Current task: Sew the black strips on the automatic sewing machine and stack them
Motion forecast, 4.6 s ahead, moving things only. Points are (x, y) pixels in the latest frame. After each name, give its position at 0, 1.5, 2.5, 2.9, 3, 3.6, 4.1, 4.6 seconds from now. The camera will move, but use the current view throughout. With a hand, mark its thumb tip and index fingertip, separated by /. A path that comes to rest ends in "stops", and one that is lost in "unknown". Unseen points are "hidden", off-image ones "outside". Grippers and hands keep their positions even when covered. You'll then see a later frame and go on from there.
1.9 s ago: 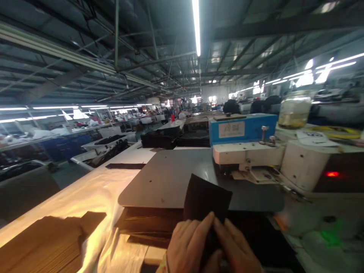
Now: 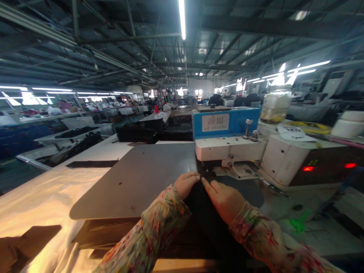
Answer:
black fabric strip: (209, 221) (223, 222) (223, 220) (222, 219) (222, 218) (220, 213) (218, 208) (216, 202)
left hand: (200, 177)/(202, 181) (210, 184)/(206, 178) (211, 185)/(209, 178) stops
right hand: (212, 189)/(202, 180) (209, 173)/(207, 172) stops

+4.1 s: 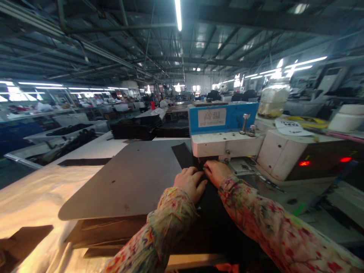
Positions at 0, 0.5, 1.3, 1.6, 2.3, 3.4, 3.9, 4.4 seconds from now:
black fabric strip: (214, 205) (212, 199) (210, 193) (209, 190) (199, 171) (185, 155) (182, 152) (180, 151)
left hand: (206, 181)/(205, 175) (206, 181)/(205, 175) (206, 181)/(205, 175) (206, 181)/(205, 175) (206, 181)/(205, 175) (204, 181)/(203, 173) (194, 173)/(198, 169) (182, 164)/(185, 161)
right hand: (205, 168)/(205, 169) (205, 168)/(205, 169) (205, 168)/(205, 169) (205, 168)/(205, 169) (205, 168)/(205, 169) (206, 168)/(205, 170) (205, 167)/(204, 169) (209, 177)/(205, 175)

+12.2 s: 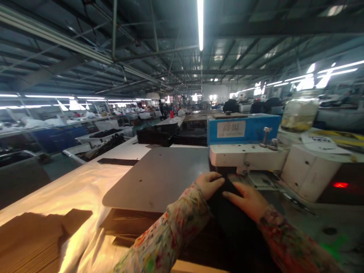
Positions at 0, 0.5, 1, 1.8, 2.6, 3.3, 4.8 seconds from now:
black fabric strip: (234, 224) (233, 225) (230, 226) (238, 226) (235, 225) (233, 220) (229, 210)
left hand: (224, 181)/(226, 182) (221, 182)/(223, 184) (220, 182)/(224, 185) (220, 185)/(219, 182) (223, 187)/(220, 181) stops
right hand: (224, 192)/(223, 192) (232, 190)/(225, 181) (232, 196)/(221, 185) (224, 179)/(220, 176) (222, 178)/(221, 177) stops

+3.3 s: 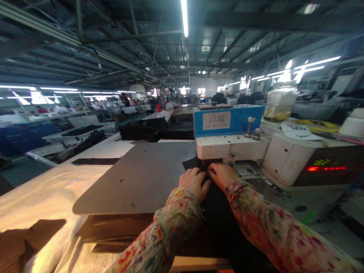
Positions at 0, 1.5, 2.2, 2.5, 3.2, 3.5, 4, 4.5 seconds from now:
black fabric strip: (220, 212) (216, 202) (215, 198) (214, 196) (212, 191) (209, 183) (202, 170) (191, 159)

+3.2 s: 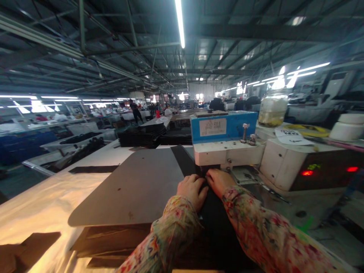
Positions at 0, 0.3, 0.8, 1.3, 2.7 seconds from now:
black fabric strip: (210, 197) (207, 189) (200, 176) (190, 165) (179, 159)
left hand: (208, 188)/(207, 182) (208, 188)/(206, 183) (208, 188)/(207, 183) (208, 188)/(207, 183) (178, 172)/(182, 170)
right hand: (208, 176)/(208, 178) (208, 176)/(208, 178) (208, 177)/(208, 178) (208, 176)/(208, 178) (213, 190)/(208, 190)

